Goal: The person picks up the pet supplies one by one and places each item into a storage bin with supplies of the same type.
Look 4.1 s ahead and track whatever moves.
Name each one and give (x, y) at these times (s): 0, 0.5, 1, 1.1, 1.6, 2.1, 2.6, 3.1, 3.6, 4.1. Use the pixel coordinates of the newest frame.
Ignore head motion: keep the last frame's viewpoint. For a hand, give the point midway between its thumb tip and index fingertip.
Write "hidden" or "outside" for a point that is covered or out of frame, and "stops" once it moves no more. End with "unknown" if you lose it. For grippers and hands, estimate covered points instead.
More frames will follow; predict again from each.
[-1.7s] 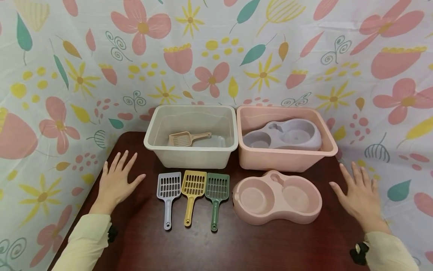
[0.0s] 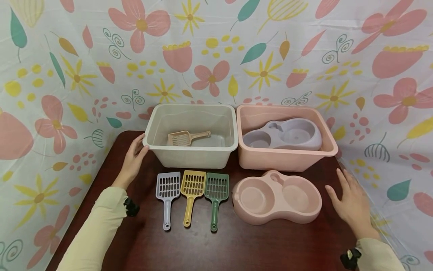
right hand: (340, 176) (326, 179) (306, 184) (302, 185) (276, 192) (255, 200) (237, 208) (228, 211) (226, 212) (224, 212)

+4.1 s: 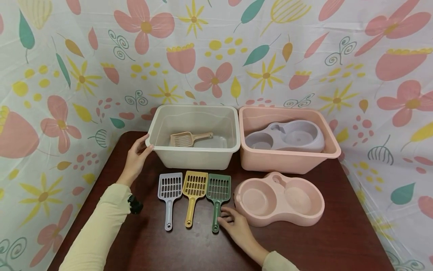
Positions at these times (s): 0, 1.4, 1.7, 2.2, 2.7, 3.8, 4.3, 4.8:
green litter scoop: (218, 196) (218, 198) (218, 197) (220, 196) (220, 192) (223, 166) (225, 154) (222, 140)
right hand: (226, 213) (224, 214) (224, 214) (227, 215) (229, 212) (232, 187) (233, 173) (231, 157)

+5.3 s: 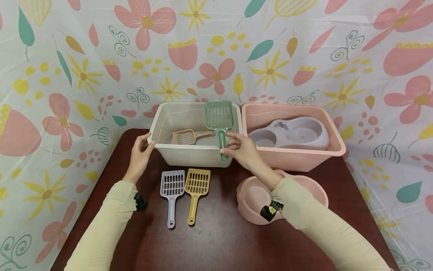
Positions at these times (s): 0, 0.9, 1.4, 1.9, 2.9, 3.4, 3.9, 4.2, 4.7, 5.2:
green litter scoop: (220, 125) (219, 118) (220, 120) (209, 140) stops
right hand: (230, 141) (228, 130) (227, 130) (229, 129) (228, 134) (223, 150) (218, 164) (216, 173) (212, 185) (210, 195)

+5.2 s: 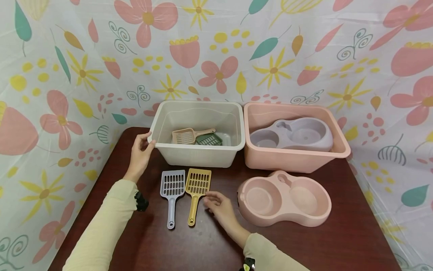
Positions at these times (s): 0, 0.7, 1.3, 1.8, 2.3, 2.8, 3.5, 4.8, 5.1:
yellow litter scoop: (196, 192) (196, 192) (196, 192) (198, 193) (201, 195) (203, 195) (207, 185) (217, 143) (220, 135)
right hand: (211, 196) (205, 206) (203, 206) (204, 207) (208, 210) (210, 211) (216, 204) (227, 163) (227, 152)

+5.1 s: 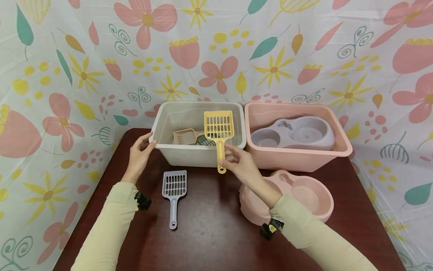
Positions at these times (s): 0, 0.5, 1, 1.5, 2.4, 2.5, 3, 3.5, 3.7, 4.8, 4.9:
yellow litter scoop: (220, 135) (225, 124) (228, 119) (227, 120) (220, 139) stops
right hand: (228, 152) (233, 139) (235, 131) (235, 129) (236, 127) (235, 127) (233, 130) (221, 142) (214, 149) (197, 177) (196, 179)

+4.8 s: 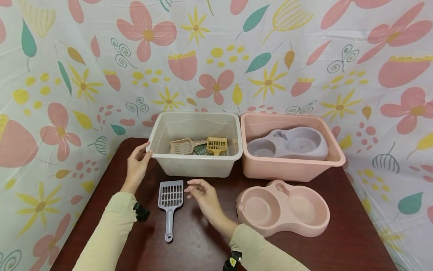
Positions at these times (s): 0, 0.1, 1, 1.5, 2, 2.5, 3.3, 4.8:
lavender litter scoop: (170, 205) (170, 205) (170, 205) (170, 205) (170, 205) (171, 205) (173, 208) (175, 190)
right hand: (194, 185) (193, 188) (186, 214) (179, 220) (177, 221) (179, 222) (182, 226) (185, 213)

